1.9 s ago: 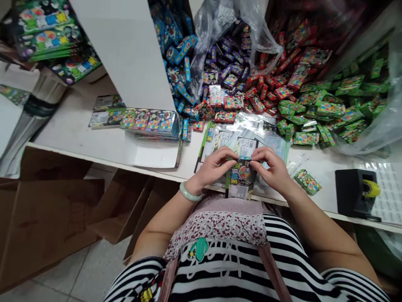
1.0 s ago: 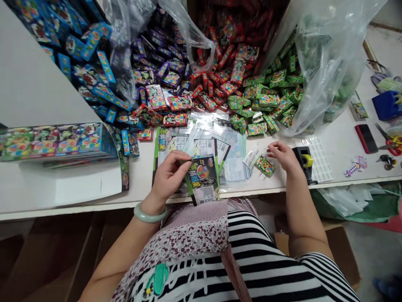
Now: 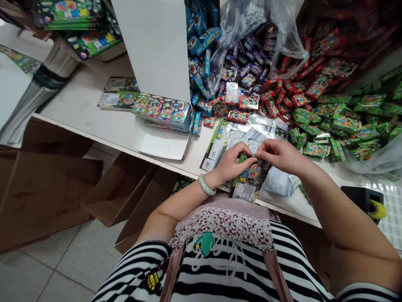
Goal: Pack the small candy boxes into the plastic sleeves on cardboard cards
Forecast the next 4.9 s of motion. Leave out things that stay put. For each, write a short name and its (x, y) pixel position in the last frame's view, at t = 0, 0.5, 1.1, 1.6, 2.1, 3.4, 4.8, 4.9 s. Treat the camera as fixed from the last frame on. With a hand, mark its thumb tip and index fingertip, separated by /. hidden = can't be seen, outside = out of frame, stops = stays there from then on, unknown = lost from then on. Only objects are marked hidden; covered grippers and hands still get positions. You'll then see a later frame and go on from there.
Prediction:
filled black-and-green card sleeve: (249, 178) (175, 104) (160, 106) stops
black-and-green card with plastic sleeve: hidden (249, 166) (249, 166) (249, 170) (261, 158) (256, 146) (264, 176) (262, 179)
left hand: (256, 159)/(249, 156) (168, 126)/(168, 113) (212, 146)/(211, 126) (246, 175)/(243, 146) (242, 152)/(246, 148) (243, 139)/(242, 135) (254, 162)/(252, 137) (253, 167)/(253, 140)
right hand: (253, 155)/(259, 157) (272, 144)/(270, 143) (254, 153)/(256, 139) (249, 154)/(253, 145) (265, 157)/(277, 157) (255, 156)/(252, 137) (276, 166)/(288, 147) (275, 167)/(285, 151)

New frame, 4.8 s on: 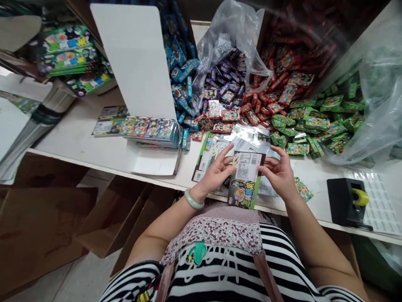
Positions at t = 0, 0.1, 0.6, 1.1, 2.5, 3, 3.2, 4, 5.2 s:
black-and-green card with plastic sleeve: (245, 179) (243, 182) (243, 189) (242, 190) (246, 186) (245, 185) (247, 187) (240, 188) (236, 161)
left hand: (237, 167)/(234, 146) (236, 172)/(234, 148) (237, 163)/(235, 167) (240, 166)/(235, 165) (236, 162)/(235, 163) (237, 163)/(236, 162) (242, 165)/(241, 164) (243, 166)/(238, 161) (226, 167)/(224, 153)
right hand: (257, 169)/(266, 150) (256, 170)/(264, 154) (257, 166)/(261, 169) (253, 171)/(257, 170) (303, 163)/(302, 163) (303, 161)/(307, 167) (288, 161)/(290, 164) (240, 161)/(246, 162) (296, 148)/(300, 150)

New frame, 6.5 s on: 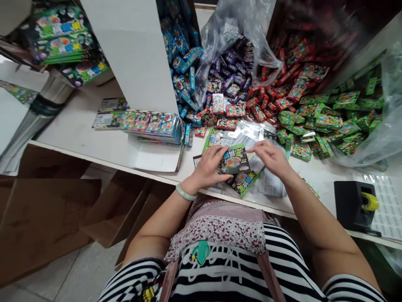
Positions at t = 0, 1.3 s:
black-and-green card with plastic sleeve: (230, 161) (221, 154)
left hand: (232, 176)/(229, 146) (224, 169)/(215, 139)
right hand: (252, 147)/(247, 153) (244, 153)/(243, 136)

